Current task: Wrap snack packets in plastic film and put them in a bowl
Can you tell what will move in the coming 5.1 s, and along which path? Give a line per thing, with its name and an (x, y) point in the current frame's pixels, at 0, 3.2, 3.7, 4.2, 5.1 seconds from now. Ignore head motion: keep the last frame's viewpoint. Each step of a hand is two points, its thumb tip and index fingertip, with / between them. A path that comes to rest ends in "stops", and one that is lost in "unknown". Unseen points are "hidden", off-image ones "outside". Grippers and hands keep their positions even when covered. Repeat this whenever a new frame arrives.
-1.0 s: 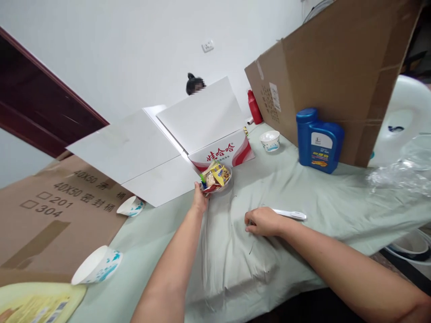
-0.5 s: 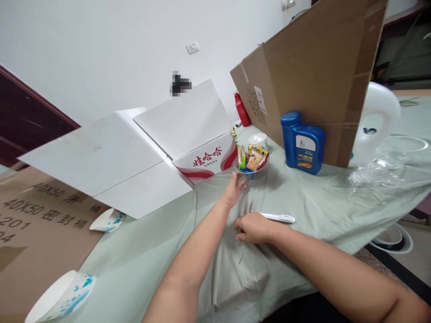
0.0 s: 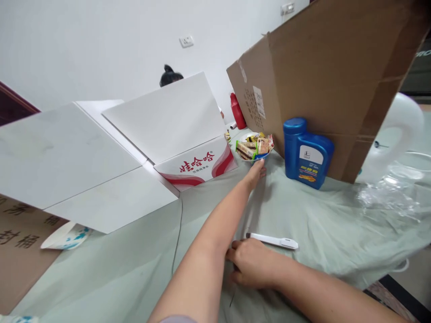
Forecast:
blue bowl filled with snacks: (255, 149) (244, 144) stops
white paper cup with teal print: hidden hidden outside (186, 216) (175, 228)
translucent pink bowl: hidden (97, 272) (97, 272) (97, 272) (106, 287)
right hand: (230, 280)/(230, 262) (229, 251)/(235, 252) (230, 251)/(233, 252) (232, 255)/(234, 257) (145, 252)/(155, 256)

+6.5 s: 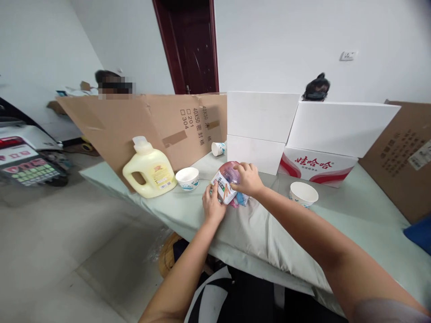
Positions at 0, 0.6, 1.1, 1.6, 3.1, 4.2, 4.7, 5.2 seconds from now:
translucent pink bowl: (232, 177) (268, 175) (287, 174) (279, 174) (298, 186) stops
small blue snack packet: hidden hidden hidden hidden (267, 190) (301, 224) (308, 227) (302, 219)
white biscuit-stick packet: (223, 188) (232, 190) (241, 188) (246, 198) (242, 194) stops
left hand: (226, 197)/(216, 182) (235, 201)/(227, 182) (243, 199)/(237, 180) (250, 211)/(252, 190) (266, 190)/(268, 185) (298, 211)/(293, 209) (293, 213)/(292, 214) (293, 215)/(292, 218)
right hand: (231, 185)/(234, 168) (276, 169)/(283, 166) (298, 165)/(305, 167) (289, 169)/(297, 169) (336, 228)/(333, 221) (319, 227)/(316, 213) (329, 221)/(324, 216) (324, 229)/(314, 222)

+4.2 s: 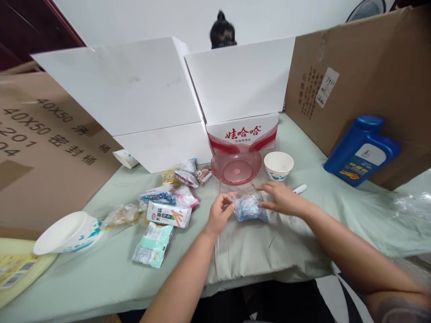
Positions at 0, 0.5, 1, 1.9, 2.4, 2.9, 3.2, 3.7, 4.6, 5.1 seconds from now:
small blue snack packet: (249, 208) (255, 208) (247, 203) (251, 203) (243, 173) stops
clear plastic film: (246, 205) (249, 205) (241, 204) (248, 224) (249, 228) (254, 239) (256, 238) (262, 227) (246, 243) (243, 238)
left hand: (236, 204)/(232, 202) (235, 205)/(234, 206) (233, 209)/(235, 210) (241, 225)/(236, 195) (235, 211)/(235, 205) (241, 219)/(241, 215) (222, 203)/(224, 200) (242, 268)/(249, 253) (211, 239)/(207, 247) (210, 237)/(207, 226)
right hand: (262, 206)/(257, 192) (268, 197)/(262, 194) (262, 213)/(254, 206) (258, 203)/(248, 194) (243, 223)/(235, 206) (285, 270)/(269, 259) (279, 271)/(272, 273) (286, 253)/(275, 251) (278, 228)/(275, 225) (276, 226)/(274, 217)

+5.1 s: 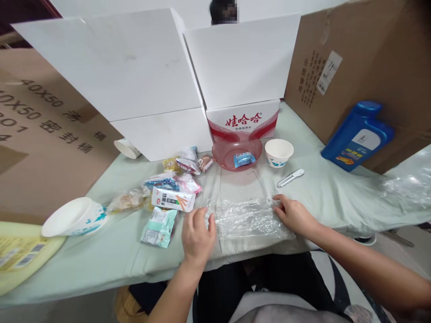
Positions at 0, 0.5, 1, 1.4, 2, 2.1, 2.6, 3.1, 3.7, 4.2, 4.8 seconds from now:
clear plastic film: (245, 218) (256, 206) (251, 204) (254, 203) (252, 199) (255, 198) (268, 211) (256, 197) (255, 198) (252, 196) (254, 194)
left hand: (214, 217)/(211, 208) (247, 226)/(246, 205) (232, 222)/(229, 203) (221, 225)/(228, 225) (226, 197)/(226, 189) (243, 209)/(243, 194) (257, 223)/(258, 211) (258, 228)/(266, 222) (257, 225)/(264, 218) (251, 201)/(250, 202) (243, 201)/(250, 201)
right hand: (276, 207)/(273, 199) (286, 182)/(282, 182) (278, 221)/(271, 203) (295, 215)/(286, 215) (279, 194)/(277, 186) (272, 208)/(266, 192) (299, 236)/(291, 216) (267, 195)/(262, 196) (253, 189)/(250, 187) (254, 193)/(250, 191) (265, 204)/(261, 208)

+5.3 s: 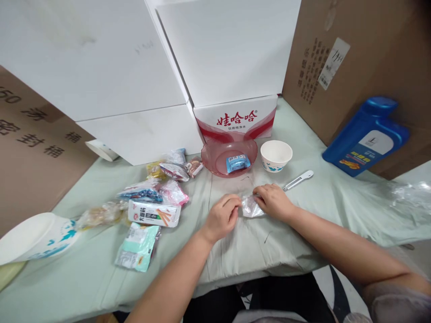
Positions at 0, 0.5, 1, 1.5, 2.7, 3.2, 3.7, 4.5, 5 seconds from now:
clear plastic film: (251, 206) (249, 205) (262, 166) hidden hidden hidden hidden hidden hidden
red-brown snack packet: (194, 168) (194, 168) (194, 168) (194, 168) (194, 168) (194, 168) (258, 198) (239, 200) (251, 193)
clear plastic film: hidden hidden (193, 169) (193, 169) (193, 169) (193, 169) (258, 198) (239, 194) (241, 192)
white utility knife: (298, 180) (298, 180) (298, 180) (298, 180) (298, 180) (275, 188) (297, 184) stops
left hand: (237, 210)/(246, 208) (245, 216)/(249, 216) (230, 204)/(231, 204) (230, 206)/(232, 204) (220, 199)/(226, 195) (229, 204)/(234, 202) (229, 204)/(235, 201) (220, 198)/(217, 197) (220, 197)/(219, 186)
right hand: (256, 198)/(254, 195) (254, 210)/(250, 205) (275, 171)/(263, 172) (229, 156)/(224, 154) (264, 188)/(261, 186) (280, 190)/(270, 186) (264, 195)/(259, 187) (271, 196)/(266, 200) (268, 185)/(264, 177)

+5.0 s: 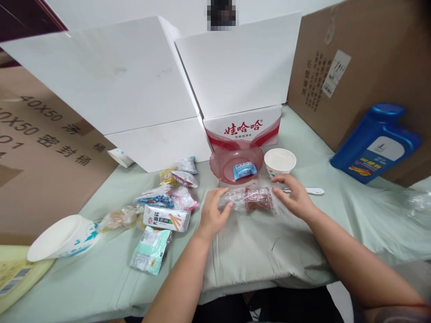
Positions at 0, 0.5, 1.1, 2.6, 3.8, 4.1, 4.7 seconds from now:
red-brown snack packet: (258, 199) (254, 218) (253, 218) (224, 168) stops
clear plastic film: (248, 198) (245, 214) (247, 208) (272, 233) (257, 217) (251, 210) (246, 210)
left hand: (227, 203)/(227, 192) (221, 197)/(220, 195) (235, 210)/(243, 210) (241, 236)/(244, 209) (235, 222)/(230, 222) (230, 211)/(225, 209) (219, 209)/(218, 203)
right hand: (274, 192)/(270, 183) (268, 191)/(266, 192) (263, 216)/(255, 207) (251, 202)/(246, 196) (284, 216)/(266, 219) (286, 219)/(263, 200) (274, 194)/(273, 199)

